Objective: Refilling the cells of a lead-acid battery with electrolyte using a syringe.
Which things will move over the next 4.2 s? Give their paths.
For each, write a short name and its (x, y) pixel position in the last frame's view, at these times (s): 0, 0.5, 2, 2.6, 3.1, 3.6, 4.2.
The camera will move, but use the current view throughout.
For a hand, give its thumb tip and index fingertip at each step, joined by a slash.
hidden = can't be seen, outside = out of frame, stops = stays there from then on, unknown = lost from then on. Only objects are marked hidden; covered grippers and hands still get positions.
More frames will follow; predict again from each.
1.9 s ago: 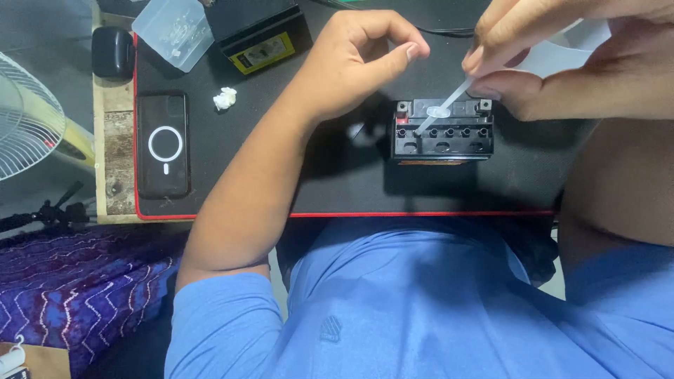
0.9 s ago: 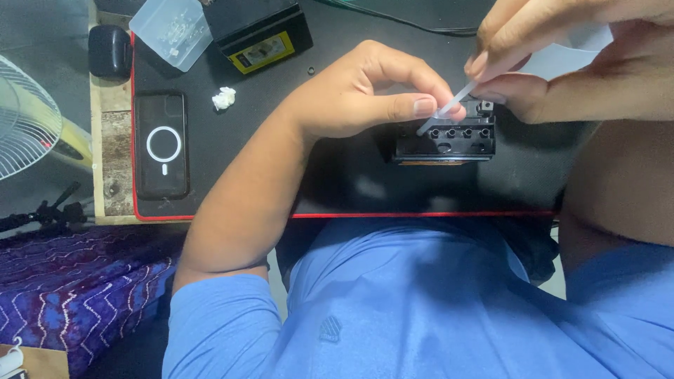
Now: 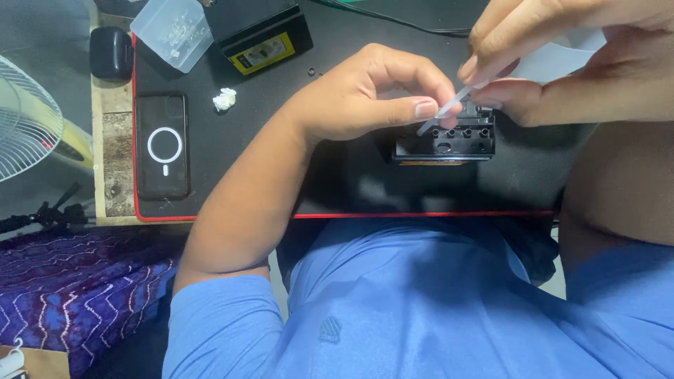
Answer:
left hand: (435, 111)/(451, 115) (438, 109)/(455, 112) (435, 107)/(412, 104) stops
right hand: (472, 100)/(464, 74) (556, 129)/(527, 121) (446, 103)/(452, 107) (433, 110)/(448, 105) stops

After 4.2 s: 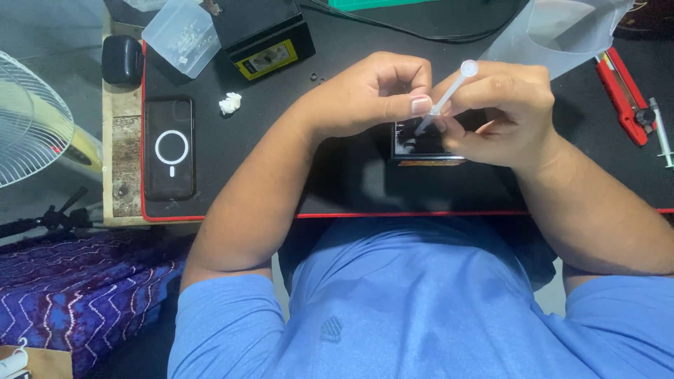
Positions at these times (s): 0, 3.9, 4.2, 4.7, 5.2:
left hand: (428, 107)/(411, 108) (430, 105)/(412, 106) (430, 103)/(431, 105) (433, 104)/(414, 107) (433, 107)/(413, 107)
right hand: (430, 110)/(445, 109) (522, 132)/(596, 3) (447, 124)/(525, 35) (438, 111)/(495, 44) (446, 112)/(493, 55)

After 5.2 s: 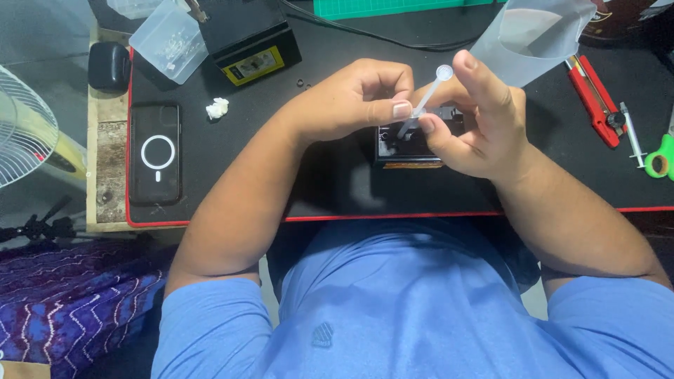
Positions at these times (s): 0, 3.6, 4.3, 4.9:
clear plastic syringe: (420, 106) (571, 58) (429, 115) (406, 126)
left hand: (410, 111)/(392, 112) (386, 40)/(374, 85) (387, 43)/(376, 82) (396, 132)/(412, 113)
right hand: (424, 116)/(463, 61) (617, 65)/(577, 55) (439, 110)/(459, 90) (414, 117)/(417, 106)

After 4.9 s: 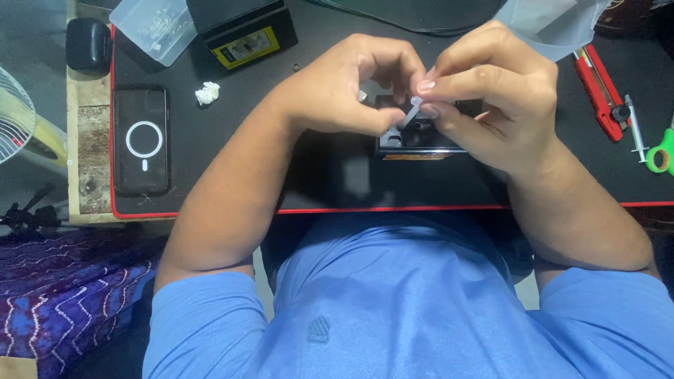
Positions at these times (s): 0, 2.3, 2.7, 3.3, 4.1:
clear plastic syringe: (412, 113) (425, 100) stops
left hand: (400, 120)/(418, 99) (419, 129)/(418, 119) stops
right hand: (421, 103)/(424, 92) (436, 83)/(461, 57) (441, 84)/(467, 57) (438, 85)/(466, 63) (467, 93)/(480, 35)

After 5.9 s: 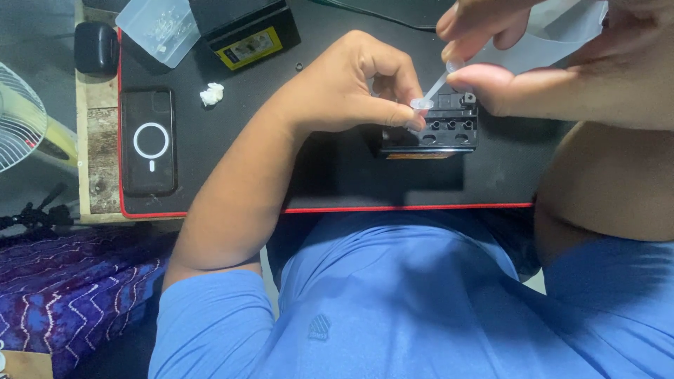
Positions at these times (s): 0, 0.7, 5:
right hand: (451, 82)/(466, 55) (447, 76)/(464, 58) (453, 112)/(430, 11)

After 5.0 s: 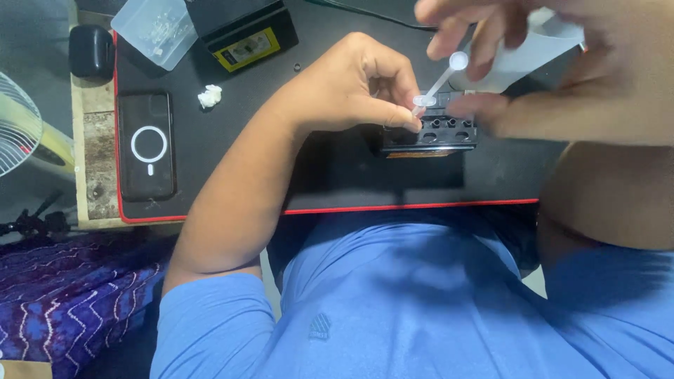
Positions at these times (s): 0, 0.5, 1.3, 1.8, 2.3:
left hand: (419, 131)/(420, 116) (420, 131)/(416, 115) (373, 27)/(390, 81) (400, 52)/(377, 82) (403, 57)/(374, 81)
right hand: (455, 112)/(431, 13) (415, 111)/(449, 13) (414, 108)/(461, 45) (417, 111)/(496, 42) (414, 117)/(482, 45)

